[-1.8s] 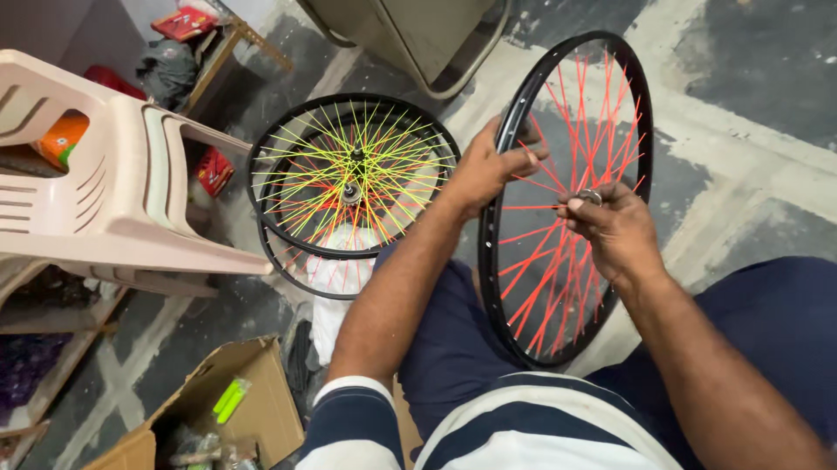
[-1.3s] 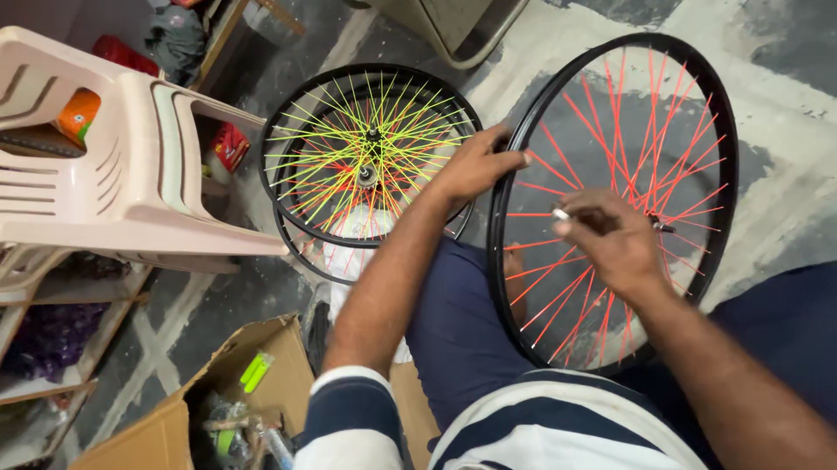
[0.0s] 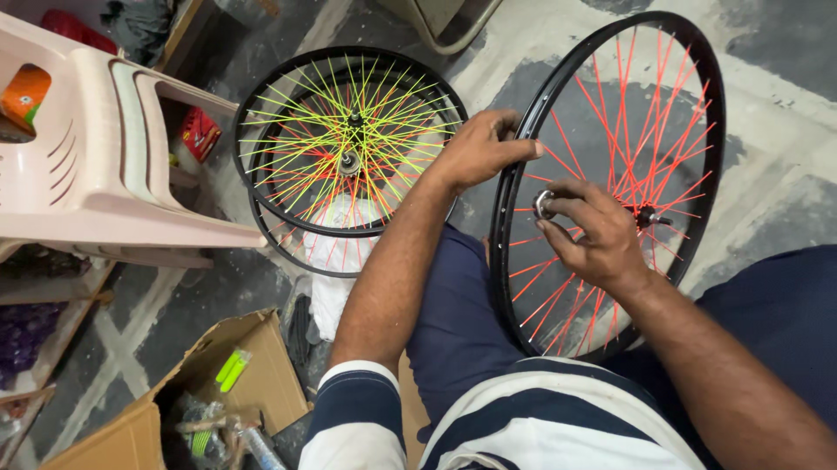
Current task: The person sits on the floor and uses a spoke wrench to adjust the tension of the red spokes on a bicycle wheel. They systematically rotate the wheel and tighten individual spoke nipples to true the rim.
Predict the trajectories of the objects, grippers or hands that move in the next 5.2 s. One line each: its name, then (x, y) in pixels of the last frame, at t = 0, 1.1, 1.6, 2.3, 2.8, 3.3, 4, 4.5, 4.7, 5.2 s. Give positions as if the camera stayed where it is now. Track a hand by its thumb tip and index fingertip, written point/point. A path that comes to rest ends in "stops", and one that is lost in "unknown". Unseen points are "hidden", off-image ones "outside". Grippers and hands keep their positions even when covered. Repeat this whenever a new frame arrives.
black bicycle wheel with red spokes: (617, 200) (604, 204) (590, 184) (599, 185) (593, 190) (584, 187) (594, 189) (586, 186) stops
small round metal spoke wrench: (544, 205) (564, 235) (567, 237) (575, 245) hidden hidden (573, 249) (559, 245) (540, 279) (562, 235)
left hand: (540, 150)/(517, 150) (622, 112)/(617, 88) (628, 47)/(644, 84) (624, 24)/(671, 59) (601, 33)/(677, 46) (595, 31)/(663, 20) (612, 29)/(665, 72) (595, 28)/(669, 15) (609, 42)/(640, 103) (600, 73)/(610, 105)
right hand: (541, 223)/(548, 203) (568, 242)/(564, 227) (536, 241)/(551, 222) (565, 258)/(560, 217) (556, 258)/(570, 236) (548, 266)/(546, 236) (557, 255)/(573, 239) (542, 263)/(543, 223) (540, 282)/(533, 263) (561, 242)/(565, 219)

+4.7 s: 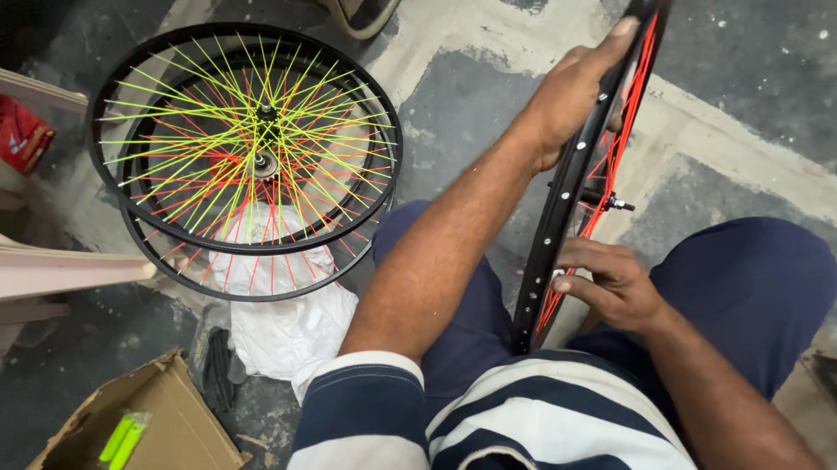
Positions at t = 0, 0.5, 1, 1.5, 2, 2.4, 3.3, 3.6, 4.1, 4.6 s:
small round metal spoke wrench: (558, 278) (568, 229) (569, 228) (570, 232) (571, 230) (571, 229) hidden hidden hidden (582, 226)
left hand: (626, 28)/(636, 93) (615, 60)/(616, 94) (623, 51)/(618, 94) (621, 51)/(617, 94) (627, 47)/(622, 98) (625, 42)/(623, 94) (635, 43)/(632, 92) (632, 45)/(634, 95) (626, 47)/(631, 87) (637, 50)/(635, 101)
right hand: (558, 281)/(549, 262) (568, 236)/(569, 213) (550, 238)/(539, 207) (551, 240)/(550, 206) (554, 240)/(564, 220) (557, 243)/(554, 212) (567, 245)/(566, 215) (563, 241)/(574, 224) (564, 253)/(559, 215) (584, 234)/(577, 215)

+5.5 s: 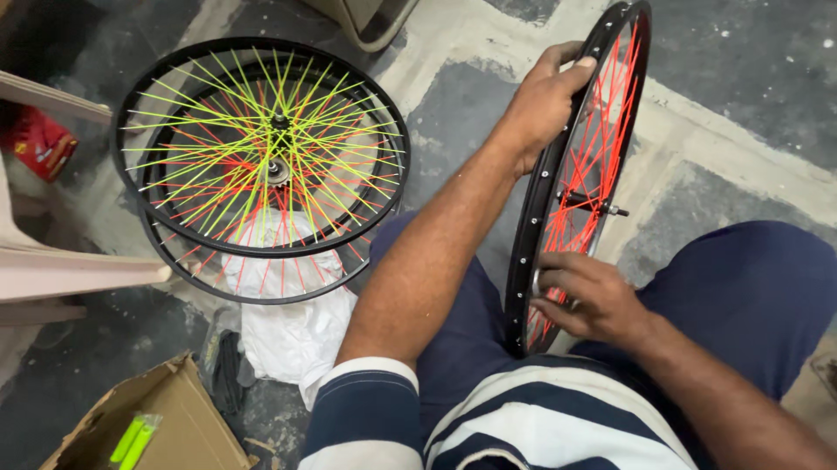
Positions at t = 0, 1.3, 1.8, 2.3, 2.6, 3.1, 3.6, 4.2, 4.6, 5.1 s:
small round metal spoke wrench: (539, 282) hidden (559, 230) (557, 230) (557, 231) (560, 232) (548, 233) (565, 212) (559, 227) (560, 223)
left hand: (588, 62)/(591, 51) (590, 68)/(592, 53) (596, 67)/(597, 53) (593, 69)/(594, 56) (592, 69)/(593, 53) (599, 69)/(599, 51) (596, 53)/(585, 29) (594, 71)/(607, 94) (593, 70)/(604, 96) (590, 70)/(600, 96)
right hand: (538, 306)/(545, 286) (548, 247)/(542, 217) (525, 240)/(533, 216) (550, 245)/(554, 223) (552, 245)/(554, 219) (545, 239)/(545, 208) (553, 247)/(552, 226) (566, 212)/(560, 208) (536, 236)/(539, 203) (566, 234)/(557, 209)

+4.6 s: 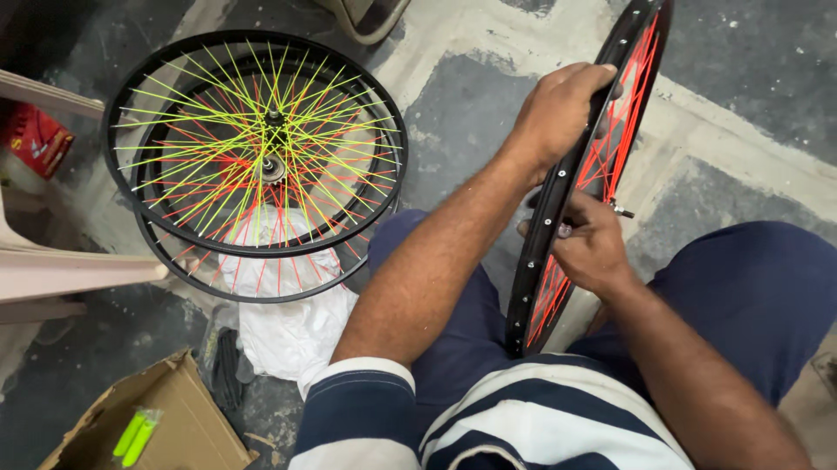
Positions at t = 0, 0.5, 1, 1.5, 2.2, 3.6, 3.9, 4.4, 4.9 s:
small round metal spoke wrench: (564, 230) (566, 227) (564, 224) (563, 222) (566, 230) (569, 231) (590, 220) (565, 217) (567, 222)
left hand: (605, 67)/(615, 94) (601, 67)/(611, 94) (601, 63)/(613, 86) (606, 62)/(616, 90) (611, 67)/(619, 94) (619, 49)/(625, 33) (609, 74)/(608, 74) (599, 74)/(597, 72) (601, 65)/(598, 73)
right hand: (539, 239)/(543, 204) (571, 239)/(563, 213) (549, 249)/(546, 214) (548, 237)/(550, 207) (534, 237)/(544, 213) (572, 232)/(569, 220) (587, 242)/(593, 217) (561, 225)/(573, 204) (535, 232)/(544, 203)

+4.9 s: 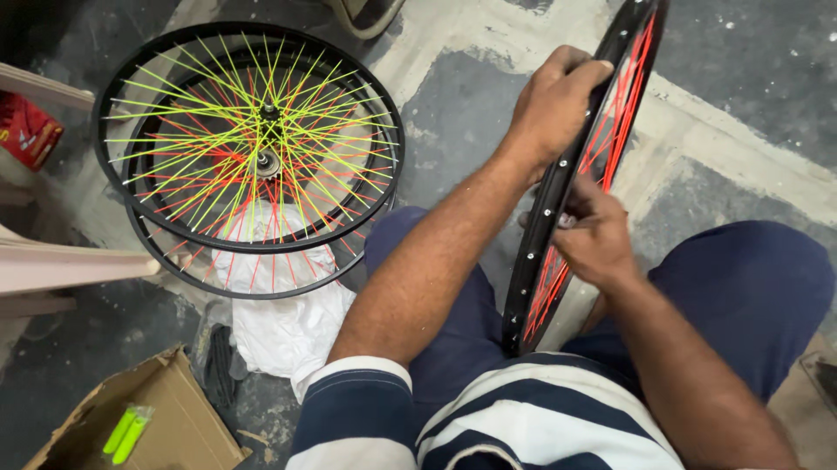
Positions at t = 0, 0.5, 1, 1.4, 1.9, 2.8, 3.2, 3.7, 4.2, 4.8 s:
left hand: (602, 64)/(599, 72) (599, 58)/(602, 75) (607, 54)/(605, 77) (605, 56)/(604, 75) (607, 59)/(606, 79) (607, 62)/(605, 83) (609, 60)/(603, 87) (613, 62)/(607, 86) (612, 57)/(604, 77) (611, 40)/(600, 25)
right hand: (534, 231)/(544, 202) (549, 239)/(550, 199) (539, 240)/(541, 197) (544, 244)/(550, 207) (568, 237)/(566, 206) (572, 232)/(578, 219) (571, 230)/(569, 211) (551, 236)/(564, 208) (532, 230)/(537, 203) (560, 243)/(565, 225)

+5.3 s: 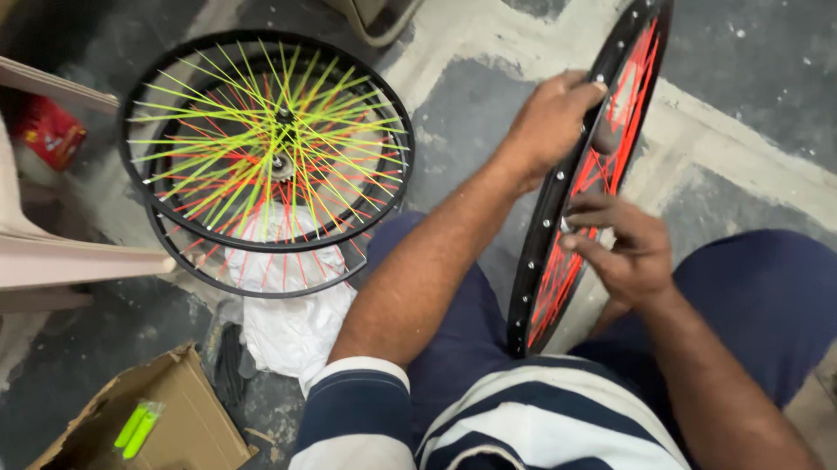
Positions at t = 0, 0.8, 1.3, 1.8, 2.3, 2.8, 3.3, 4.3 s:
small round metal spoke wrench: (568, 228) (559, 244) (558, 238) (559, 239) (564, 243) stops
left hand: (598, 86)/(610, 94) (598, 76)/(609, 102) (595, 74)/(606, 101) (596, 76)/(606, 103) (597, 72)/(608, 102) (601, 70)/(609, 100) (601, 74)/(607, 107) (605, 76)/(614, 102)
right hand: (567, 243)/(573, 224) (552, 250)/(564, 237) (547, 247)/(549, 219) (547, 254)/(541, 212) (557, 253)/(561, 227) (545, 256)/(541, 214) (559, 252)/(562, 225) (556, 249)/(560, 219)

